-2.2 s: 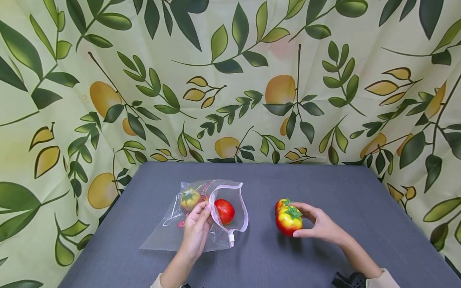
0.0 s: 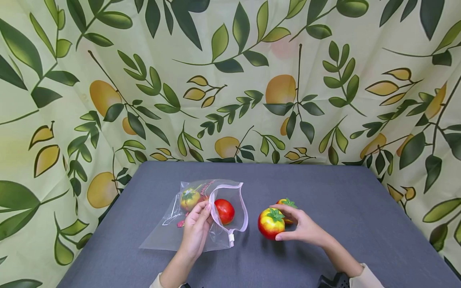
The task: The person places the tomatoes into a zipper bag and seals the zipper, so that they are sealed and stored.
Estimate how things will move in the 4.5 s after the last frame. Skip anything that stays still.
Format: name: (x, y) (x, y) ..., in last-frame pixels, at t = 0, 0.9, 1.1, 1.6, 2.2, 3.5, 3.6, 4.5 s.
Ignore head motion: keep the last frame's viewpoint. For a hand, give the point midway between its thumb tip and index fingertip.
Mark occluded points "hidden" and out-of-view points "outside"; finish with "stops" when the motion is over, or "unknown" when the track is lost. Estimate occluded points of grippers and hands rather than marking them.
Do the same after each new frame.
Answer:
red and yellow tomato: (272, 223) (265, 224) (263, 224) (257, 221) (249, 218) (230, 208) (228, 207) (222, 214)
right hand: (276, 223) (269, 224) (267, 224) (260, 221) (253, 219) (236, 210) (236, 211) (234, 221)

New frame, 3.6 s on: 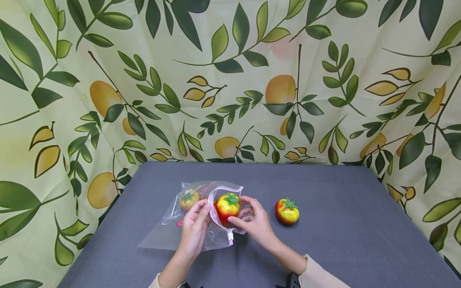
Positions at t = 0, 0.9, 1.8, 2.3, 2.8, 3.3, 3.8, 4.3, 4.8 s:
clear plastic zipper bag: (199, 216) (197, 215) (193, 212) (190, 209) stops
red and yellow tomato: (228, 207) (222, 214) (214, 208) stops
left hand: (212, 207) (210, 205) (205, 203) (197, 197) stops
right hand: (236, 211) (235, 221) (264, 221) (277, 215) (285, 210) (291, 207) (295, 206) stops

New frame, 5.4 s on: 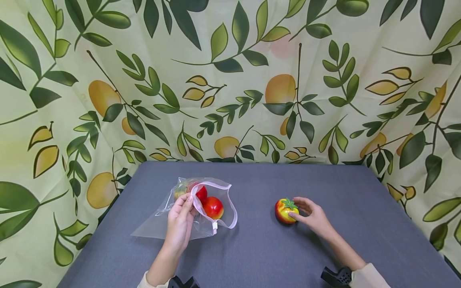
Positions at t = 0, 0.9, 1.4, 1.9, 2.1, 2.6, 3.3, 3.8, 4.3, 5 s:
red and yellow tomato: (287, 211) (287, 211) (287, 211) (286, 211) (286, 211) (284, 210) (281, 211) (277, 212) (273, 212) (268, 214)
right hand: (295, 208) (293, 213) (292, 214) (293, 214) (293, 213) (291, 212) (287, 213) (284, 213) (280, 214) (275, 216)

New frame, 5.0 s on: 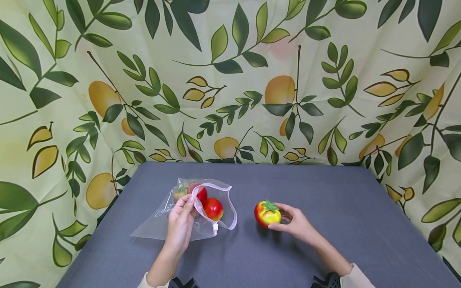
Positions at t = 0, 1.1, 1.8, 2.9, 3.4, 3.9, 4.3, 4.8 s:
red and yellow tomato: (267, 214) (254, 220) (247, 220) (236, 214) (230, 213) (221, 214) (216, 214) (210, 215)
right hand: (274, 217) (261, 222) (253, 222) (241, 215) (234, 214) (227, 216) (221, 218) (222, 218)

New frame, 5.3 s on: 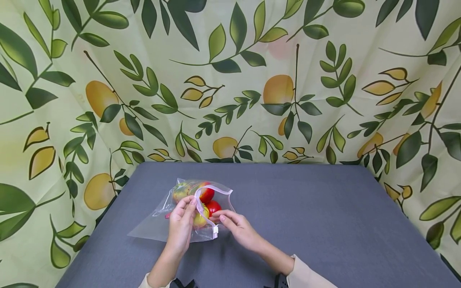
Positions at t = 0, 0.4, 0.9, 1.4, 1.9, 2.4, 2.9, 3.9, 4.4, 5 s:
clear plastic zipper bag: (188, 210) (188, 211) (188, 211) (188, 211) (188, 211) (188, 211) (189, 211) (197, 216) (199, 217) (204, 216)
left hand: (197, 201) (197, 201) (197, 201) (197, 201) (197, 201) (197, 201) (198, 201) (219, 215) (225, 219) (234, 220)
right hand: (217, 219) (225, 223) (240, 224) (244, 226) (236, 228) (235, 227) (235, 228) (242, 224) (243, 223) (249, 220)

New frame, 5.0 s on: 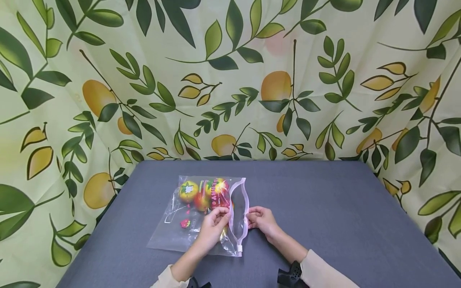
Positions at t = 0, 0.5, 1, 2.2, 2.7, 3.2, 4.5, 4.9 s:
clear plastic zipper bag: (203, 214) (211, 210) (211, 209) (211, 210) (211, 210) (211, 210) (210, 204) (210, 201)
left hand: (233, 217) (246, 213) (248, 214) (246, 234) (246, 253) (249, 268) (255, 243) (257, 238)
right hand: (248, 217) (255, 211) (257, 212) (262, 226) (257, 236) (254, 248) (253, 241) (253, 236)

